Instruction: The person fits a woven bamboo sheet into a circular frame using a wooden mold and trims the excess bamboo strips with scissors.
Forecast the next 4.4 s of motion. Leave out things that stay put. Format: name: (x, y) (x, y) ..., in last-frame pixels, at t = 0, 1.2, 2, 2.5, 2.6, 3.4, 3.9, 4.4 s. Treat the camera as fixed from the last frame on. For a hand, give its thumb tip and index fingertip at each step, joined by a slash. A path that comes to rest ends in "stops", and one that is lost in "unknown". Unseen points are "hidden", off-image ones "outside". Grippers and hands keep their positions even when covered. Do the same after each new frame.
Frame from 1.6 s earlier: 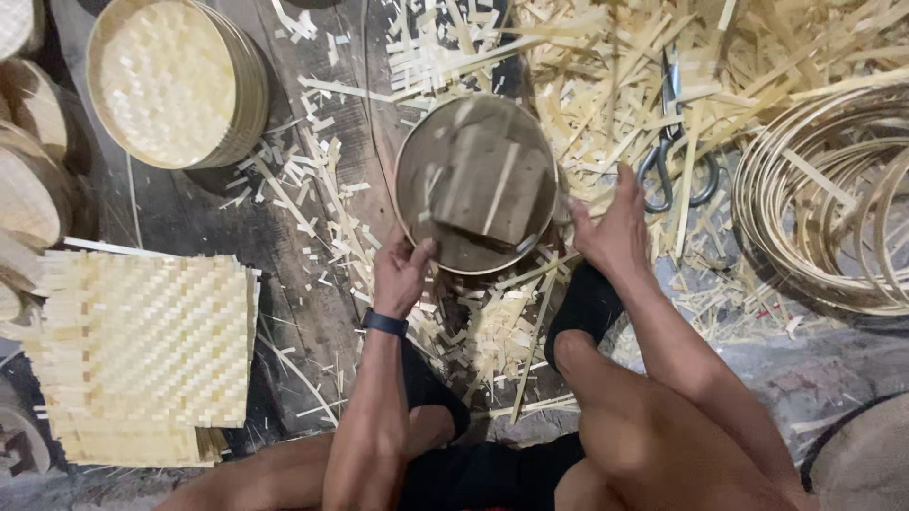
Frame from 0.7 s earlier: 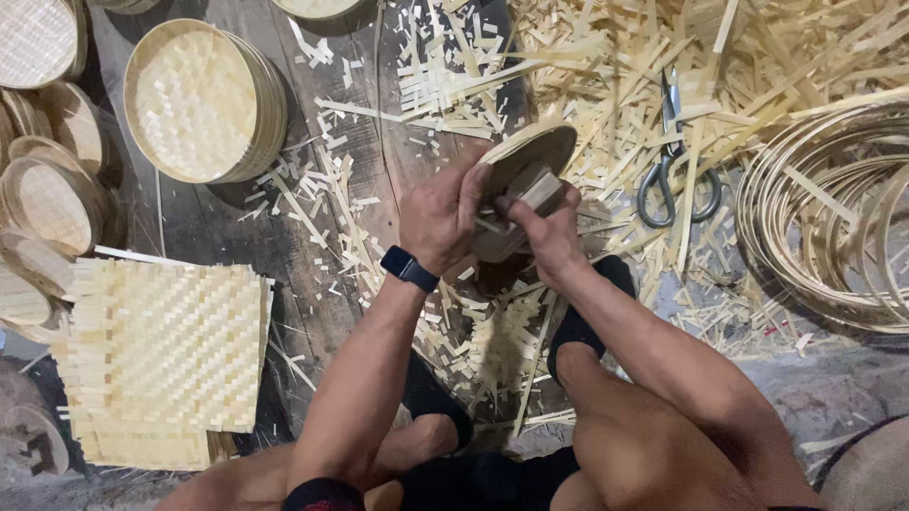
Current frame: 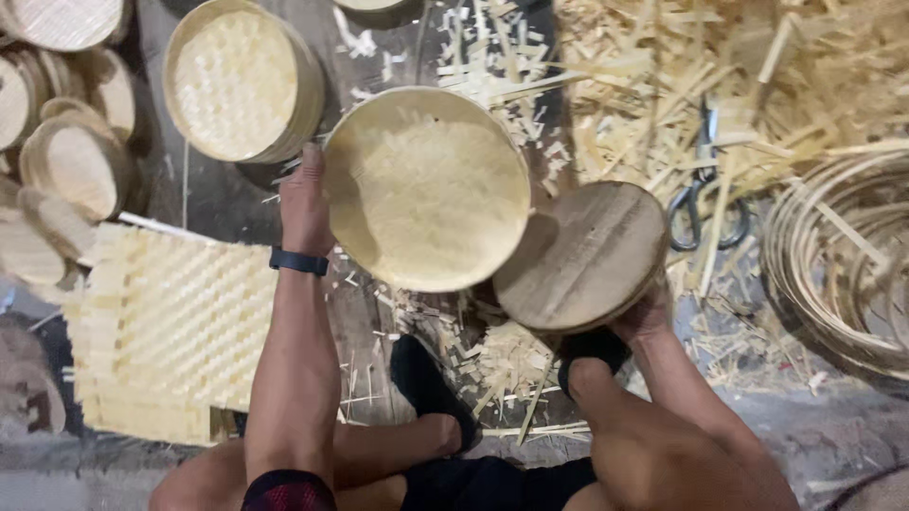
round woven bamboo tray: (428, 189) (513, 228) (512, 279) (511, 265) (511, 263) (504, 265) (509, 237) (499, 224)
round wooden mold: (582, 257) hidden (516, 133) stops
metal scissors: (706, 179) (706, 179) (631, 218) (600, 196) (599, 194) (593, 190) (697, 193) (705, 198)
left hand: (310, 153)/(340, 155) (449, 196)/(406, 172) (494, 197)/(494, 192) (484, 197)/(483, 175) (475, 199)/(473, 187) (485, 187)/(483, 178) (465, 177)/(473, 160) (444, 157)/(442, 149)
right hand: (651, 273)/(611, 244) (669, 229)/(740, 204) (635, 247)/(664, 214) (617, 216)/(642, 185) (619, 215)/(644, 183) (630, 204)/(645, 186) (671, 221)/(720, 216) (634, 283)/(645, 267)

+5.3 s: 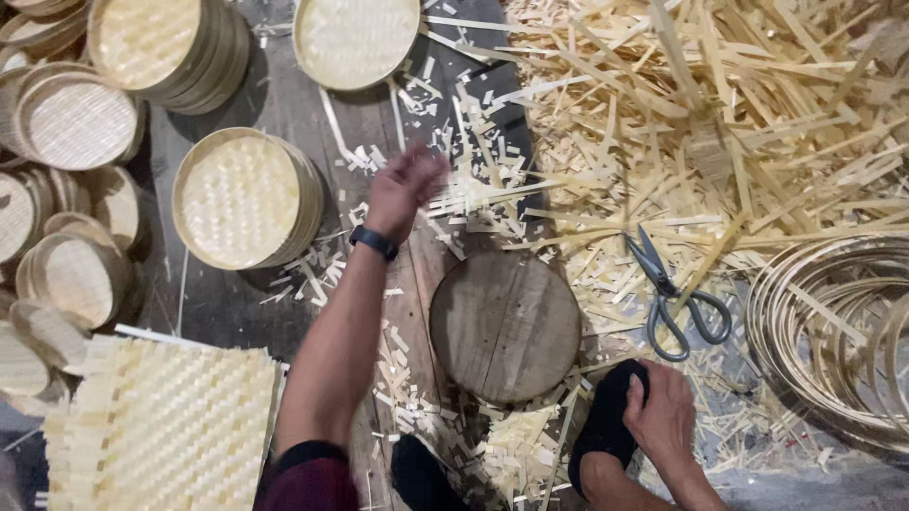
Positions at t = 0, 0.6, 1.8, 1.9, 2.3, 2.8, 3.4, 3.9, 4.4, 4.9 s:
square woven bamboo sheet: (178, 423) (121, 473) (437, 462) (466, 410) (471, 351) (469, 339) (478, 336) (489, 327) outside outside
bamboo hoop: hidden hidden outside outside outside outside outside outside outside (677, 490)
left hand: (422, 177)/(418, 154) (265, 459)/(189, 438) (444, 419)/(464, 391) (474, 425)/(490, 402) (414, 330)/(409, 327) (442, 336)/(419, 337) (495, 369)/(496, 372) (505, 347)/(505, 351) (650, 414)/(636, 368) outside
right hand: (632, 378)/(642, 357) (552, 367)/(548, 379) (639, 328)/(605, 330) (608, 312)/(592, 319) (563, 310)/(570, 298) (561, 300)/(574, 291) (639, 314)/(666, 296) (899, 410)/outside outside outside

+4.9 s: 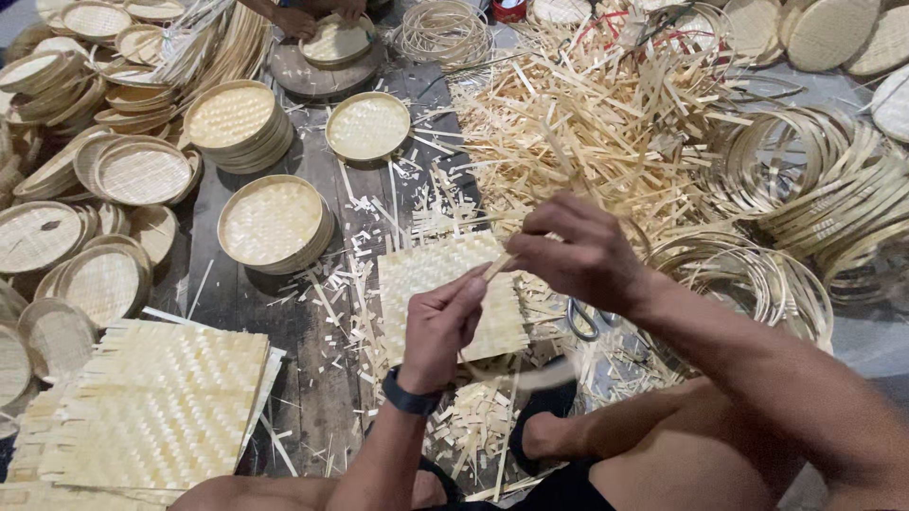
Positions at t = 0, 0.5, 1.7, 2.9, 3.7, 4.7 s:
bamboo hoop: (547, 291) (540, 382) (486, 345) (501, 367) (495, 372) (494, 344)
left hand: (476, 283)/(490, 268) (440, 264)/(462, 322) (427, 298)/(428, 323) (434, 316)/(419, 344) (424, 291)/(417, 321) (406, 294)/(405, 314)
right hand: (506, 268)/(516, 248) (475, 307)/(478, 308) (531, 282)/(531, 307) (520, 284)/(548, 311) (447, 293)/(495, 303) (522, 270)/(535, 301)

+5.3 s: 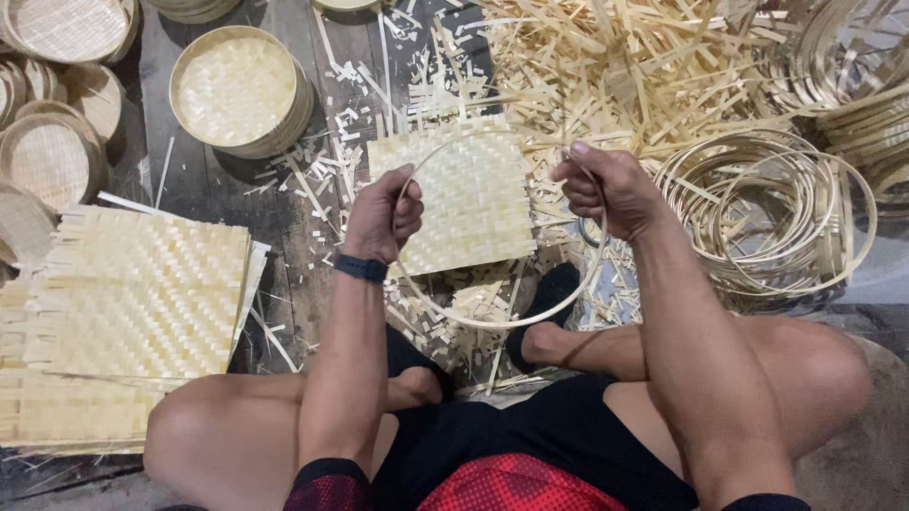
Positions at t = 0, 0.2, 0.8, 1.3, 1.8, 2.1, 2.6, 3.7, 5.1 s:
bamboo hoop: (500, 227) (492, 234) (479, 190) (472, 176) (435, 195) (440, 208) (441, 216) (441, 229) (449, 230)
left hand: (407, 166)/(409, 193) (403, 163)/(401, 194) (368, 155)/(377, 186) (358, 136)/(389, 155) (353, 185)/(361, 191) (374, 208)/(368, 201) (378, 220)/(373, 222) (379, 234)/(373, 237) (425, 166)/(424, 156)
right hand: (576, 144)/(566, 176) (568, 138)/(590, 178) (590, 134)/(574, 178) (582, 130)/(554, 151) (502, 169)/(502, 165) (501, 191)/(504, 176) (497, 200)/(505, 194) (499, 210)/(505, 206) (416, 290)/(418, 248)

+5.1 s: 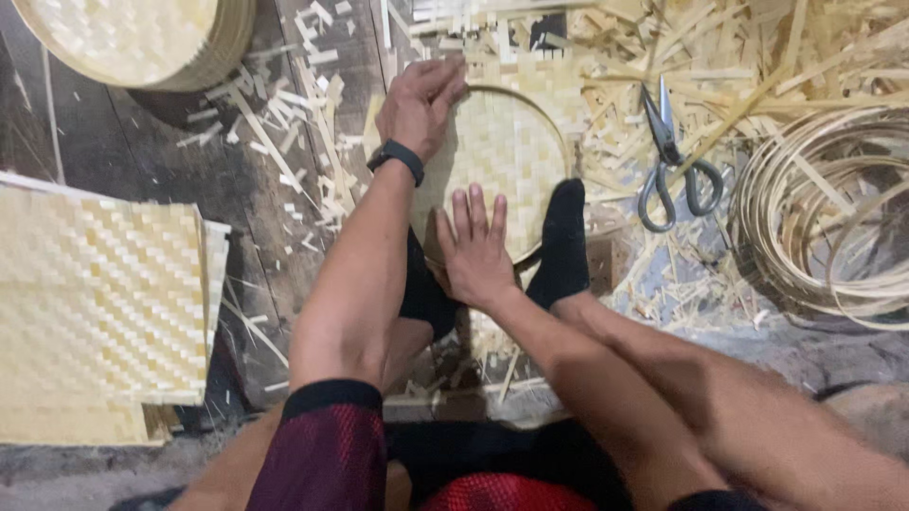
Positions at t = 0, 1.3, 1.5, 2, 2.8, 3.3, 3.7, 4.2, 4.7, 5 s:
round wooden mold: hidden hidden hidden hidden hidden (483, 165) (485, 187) (497, 171) (489, 189) (488, 204)
metal scissors: (670, 158) (670, 158) (670, 158) (670, 158) (670, 158) (670, 158) (655, 170) (653, 175) (642, 203) (663, 186)
square woven bamboo sheet: (486, 163) (478, 189) (479, 190) (466, 183) (460, 181) (479, 163) (480, 186) (488, 171) (483, 185) (481, 203)
bamboo hoop: (486, 177) (478, 190) (479, 191) (466, 184) (460, 183) (479, 167) (480, 189) (488, 175) (482, 189) (481, 205)
left hand: (460, 83)/(459, 61) (464, 86)/(452, 112) (444, 101)/(426, 113) (377, 109)/(376, 126) (354, 153)/(376, 172) (333, 157)/(363, 169) (526, 237)/(459, 138) (530, 224)/(504, 124) (532, 221)/(461, 145) (505, 252)/(503, 165)
right hand: (437, 263)/(442, 211) (535, 98)/(539, 120) (535, 99)/(540, 121) (601, 91)/(601, 111) (536, 194)/(547, 187) (597, 145)/(570, 154) (633, 198)/(665, 175) (647, 224)/(671, 202) (623, 221)/(631, 232) (609, 205)/(608, 216)

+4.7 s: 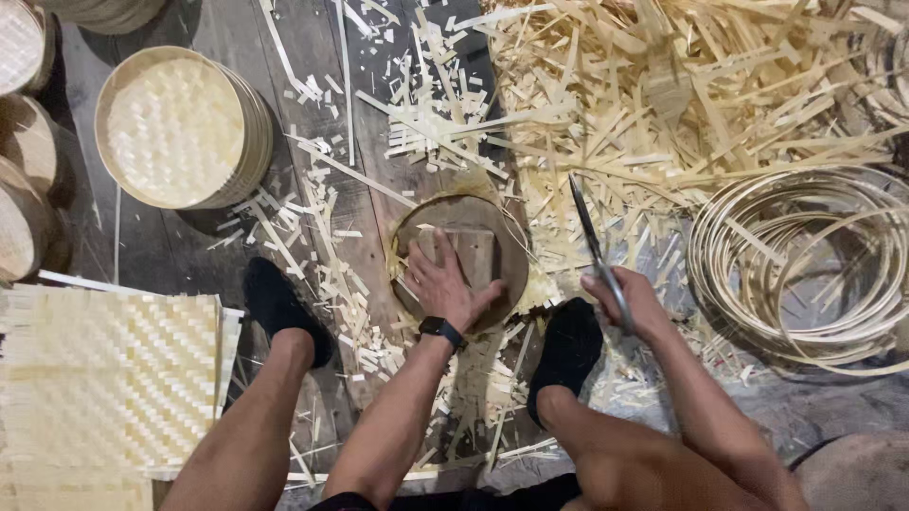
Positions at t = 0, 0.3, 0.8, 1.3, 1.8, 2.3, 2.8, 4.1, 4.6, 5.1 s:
round wooden mold: (460, 261) (457, 274) (464, 264) (462, 257) (466, 261) (470, 263) (471, 267) (473, 284) stops
metal scissors: (601, 264) (589, 249) (586, 267) (555, 258) (546, 237) (545, 233) (576, 243) (553, 244) (542, 224) (531, 226)
square woven bamboo sheet: (460, 258) (458, 274) (464, 264) (462, 256) (465, 261) (468, 263) (468, 267) (470, 280) stops
bamboo hoop: (460, 261) (458, 275) (464, 266) (462, 258) (465, 262) (468, 265) (468, 269) (470, 283) stops
left hand: (502, 287)/(433, 227) (479, 316)/(466, 241) (495, 289)/(452, 226) (503, 277)/(451, 222) (503, 280)/(454, 225) (498, 294)/(470, 227) (485, 312)/(491, 239) (500, 313)/(486, 243) (482, 324)/(500, 258) (515, 295)/(454, 238)
right hand: (584, 281)/(597, 291) (545, 268)/(553, 277) (579, 288)/(604, 306) (553, 279)/(589, 260) (550, 252)/(577, 235) (546, 240)/(569, 226) (580, 264)/(608, 238) (567, 245)/(577, 234) (550, 239)/(562, 222) (546, 245)/(572, 227)

